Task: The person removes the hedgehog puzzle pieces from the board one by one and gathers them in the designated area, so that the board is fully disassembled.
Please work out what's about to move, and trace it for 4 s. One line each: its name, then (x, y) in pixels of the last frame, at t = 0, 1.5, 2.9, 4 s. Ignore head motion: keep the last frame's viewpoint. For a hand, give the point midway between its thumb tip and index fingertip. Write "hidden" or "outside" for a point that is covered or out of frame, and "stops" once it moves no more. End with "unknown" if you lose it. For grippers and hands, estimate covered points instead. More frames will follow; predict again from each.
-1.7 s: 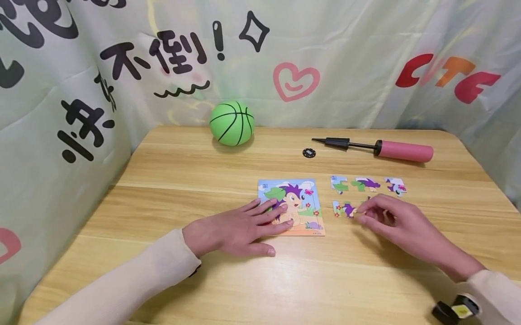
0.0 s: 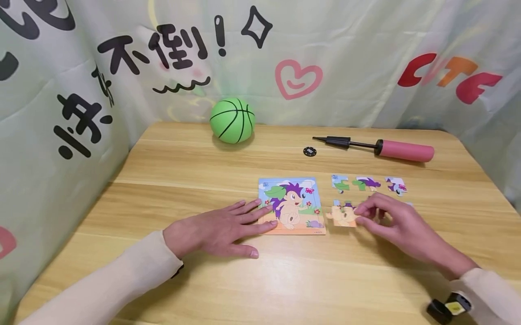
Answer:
puzzle piece with peach hedgehog belly: (343, 216) (382, 241) (386, 239) hidden
orange corner puzzle piece with red mushroom: hidden hidden (269, 222) (348, 227)
right hand: (362, 221) (404, 243) (282, 216) (358, 223)

